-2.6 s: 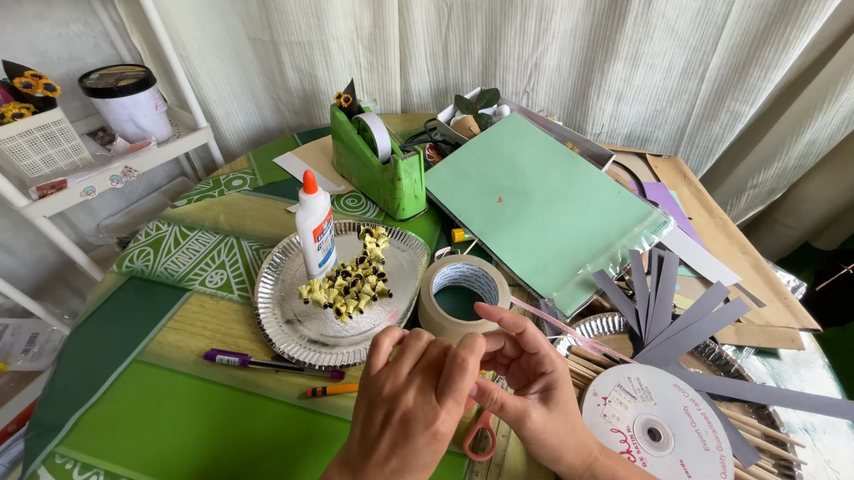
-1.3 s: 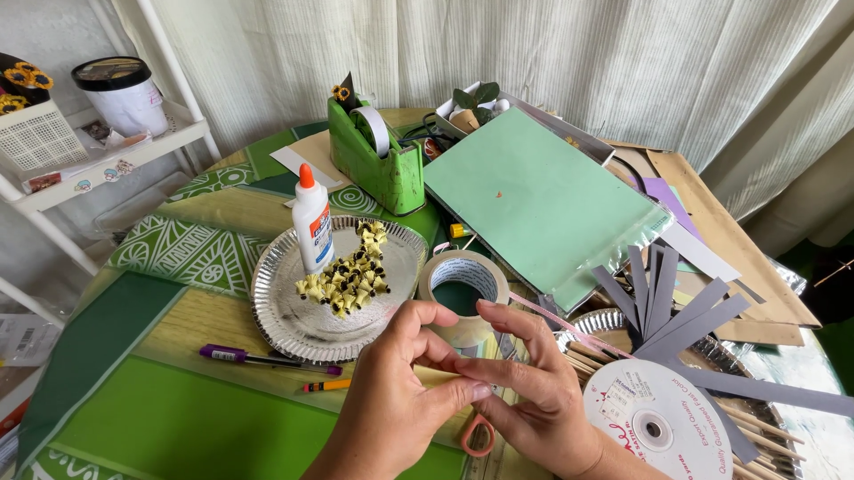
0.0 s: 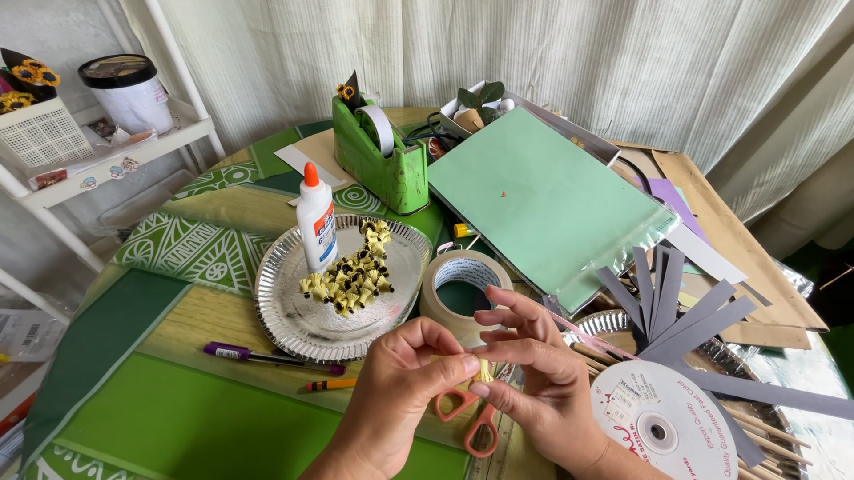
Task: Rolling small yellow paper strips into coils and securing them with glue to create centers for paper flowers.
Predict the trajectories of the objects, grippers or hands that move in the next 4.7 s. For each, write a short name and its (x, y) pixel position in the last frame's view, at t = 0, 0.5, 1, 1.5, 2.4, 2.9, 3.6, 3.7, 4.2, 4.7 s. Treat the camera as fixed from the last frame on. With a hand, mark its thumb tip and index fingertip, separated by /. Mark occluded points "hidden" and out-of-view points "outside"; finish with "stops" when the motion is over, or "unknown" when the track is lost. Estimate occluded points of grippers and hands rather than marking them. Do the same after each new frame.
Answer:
small yellow paper strip coil: (484, 372) (485, 367) (489, 375) (464, 351) hidden hidden (515, 317) (517, 320) (526, 311) (545, 255)
left hand: (470, 362)/(456, 362) (477, 360)/(450, 346) (481, 369)/(464, 347) (457, 349)/(440, 326) (510, 304)/(494, 281) (511, 308)/(493, 286) (510, 310)/(495, 288) (509, 312)/(496, 290) (518, 305)/(505, 275) (548, 264)/(530, 208)
right hand: (478, 386)/(476, 357) (471, 383)/(476, 347) (474, 388)/(479, 356) (499, 346)/(501, 322) (540, 296)/(533, 284) (517, 330)/(512, 279) (502, 330)/(509, 303) (505, 334)/(511, 307) (510, 333)/(520, 290) (555, 277)/(556, 246)

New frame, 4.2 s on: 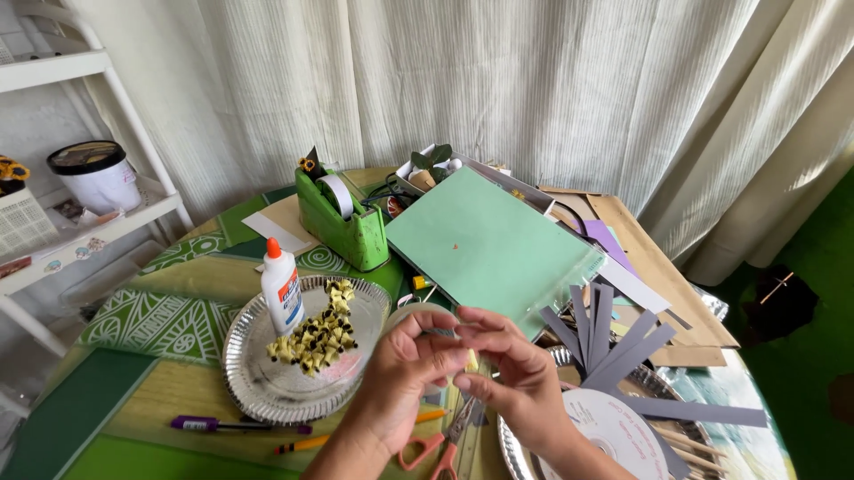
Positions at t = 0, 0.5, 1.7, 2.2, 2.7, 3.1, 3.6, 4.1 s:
small yellow paper strip coil: (471, 361) (472, 314) (497, 361) (487, 344) (491, 349) (490, 348) (487, 353) (481, 346)
left hand: (465, 356)/(453, 329) (476, 322)/(462, 272) (486, 349)/(478, 353) (480, 337)/(458, 320) (478, 340)/(457, 325) (482, 341)/(463, 317) (482, 345)/(458, 319) (474, 342)/(462, 316)
right hand: (457, 384)/(462, 344) (479, 334)/(479, 306) (490, 371)/(496, 347) (479, 362)/(483, 329) (489, 354)/(486, 332) (479, 368)/(484, 330) (482, 360)/(483, 332) (467, 364)/(472, 325)

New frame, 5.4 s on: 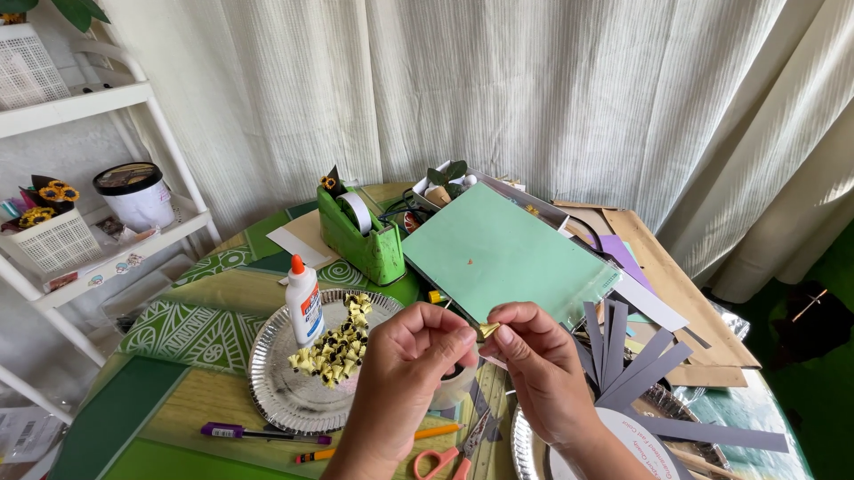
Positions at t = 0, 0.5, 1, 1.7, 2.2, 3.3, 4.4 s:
small yellow paper strip coil: (487, 331) (487, 323) (482, 323) (496, 321) (500, 330) (590, 370) hidden
left hand: (471, 329)/(467, 340) (495, 333)/(492, 334) (483, 333)/(482, 332) (503, 337)/(492, 322) (505, 344)/(502, 341) outside/(574, 349) (358, 342)/(338, 269)
right hand: (501, 333)/(494, 320) (499, 339)/(497, 327) (494, 343)/(491, 331) (505, 335)/(516, 302) (515, 349)/(545, 322) (703, 321)/(596, 233) (519, 450)/(438, 341)

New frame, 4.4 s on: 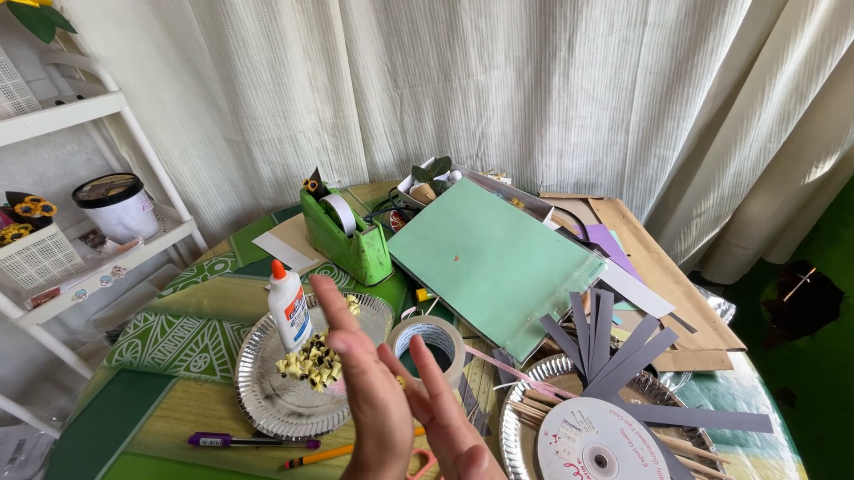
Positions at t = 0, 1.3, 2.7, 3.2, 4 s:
small yellow paper strip coil: hidden (472, 327) hidden (384, 383) (468, 328)
left hand: (327, 348)/(314, 274) (470, 335)/(474, 320) (449, 371)/(407, 302) (307, 341)/(306, 277) (469, 333)/(470, 319)
right hand: (487, 447)/(413, 341) (476, 340)/(536, 275) (543, 383)/(453, 294) (420, 439)/(421, 336) (471, 341)/(511, 262)

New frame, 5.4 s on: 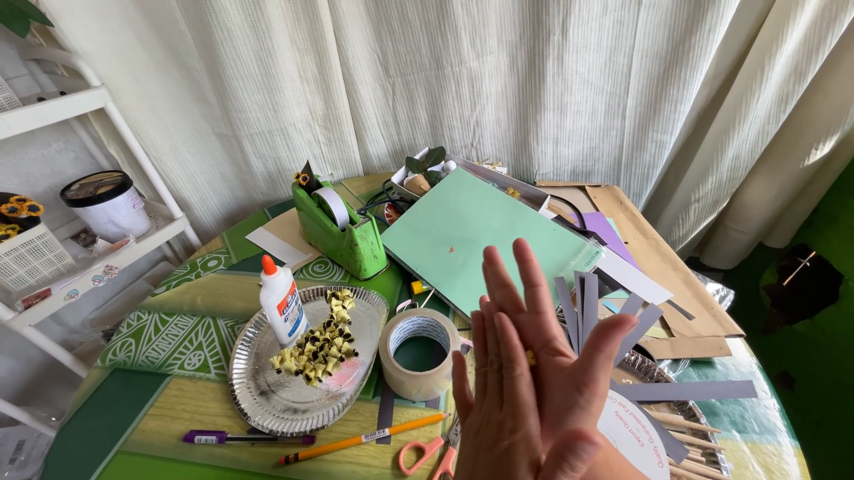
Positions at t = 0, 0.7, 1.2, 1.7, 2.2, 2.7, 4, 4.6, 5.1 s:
small yellow paper strip coil: (531, 357) (405, 379) (397, 403) (465, 337) (464, 322) (567, 354) (401, 407) (466, 323) (527, 354)
left hand: (591, 433)/(502, 317) (338, 346)/(313, 272) (293, 336)/(299, 280) (434, 309)/(462, 316) (463, 329)/(467, 321) (611, 437)/(552, 336) (306, 325)/(318, 279) (467, 327)/(467, 327) (529, 366)/(535, 368)
right hand: (639, 313)/(520, 239) (510, 460)/(417, 325) (409, 419)/(436, 333) (459, 355)/(529, 254) (484, 351)/(535, 262) (660, 309)/(577, 224) (413, 411)/(440, 322) (470, 345)/(546, 250) (582, 308)/(521, 242)

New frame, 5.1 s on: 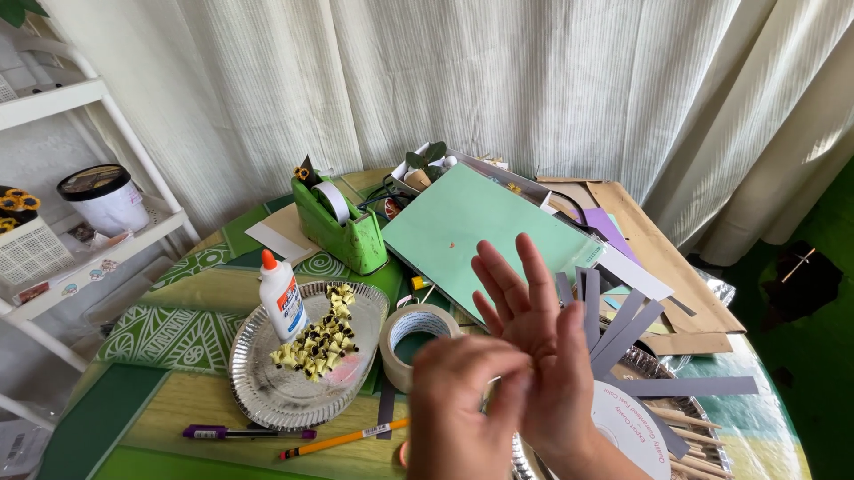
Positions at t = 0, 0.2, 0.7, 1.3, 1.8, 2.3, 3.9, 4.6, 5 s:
small yellow paper strip coil: (523, 351) (550, 365) hidden hidden (401, 399) (461, 321) hidden hidden (472, 324)
left hand: (525, 363)/(530, 365) (550, 378)/(550, 352) (553, 392)/(485, 304) (347, 335)/(347, 268) (309, 323)/(334, 262) (444, 315)/(463, 307) (414, 324)/(382, 274) (340, 323)/(340, 264) (482, 334)/(476, 313)
right hand: (578, 305)/(517, 238) (621, 306)/(533, 232) (608, 320)/(520, 243) (478, 454)/(411, 329) (410, 406)/(444, 321) (461, 336)/(509, 257) unknown

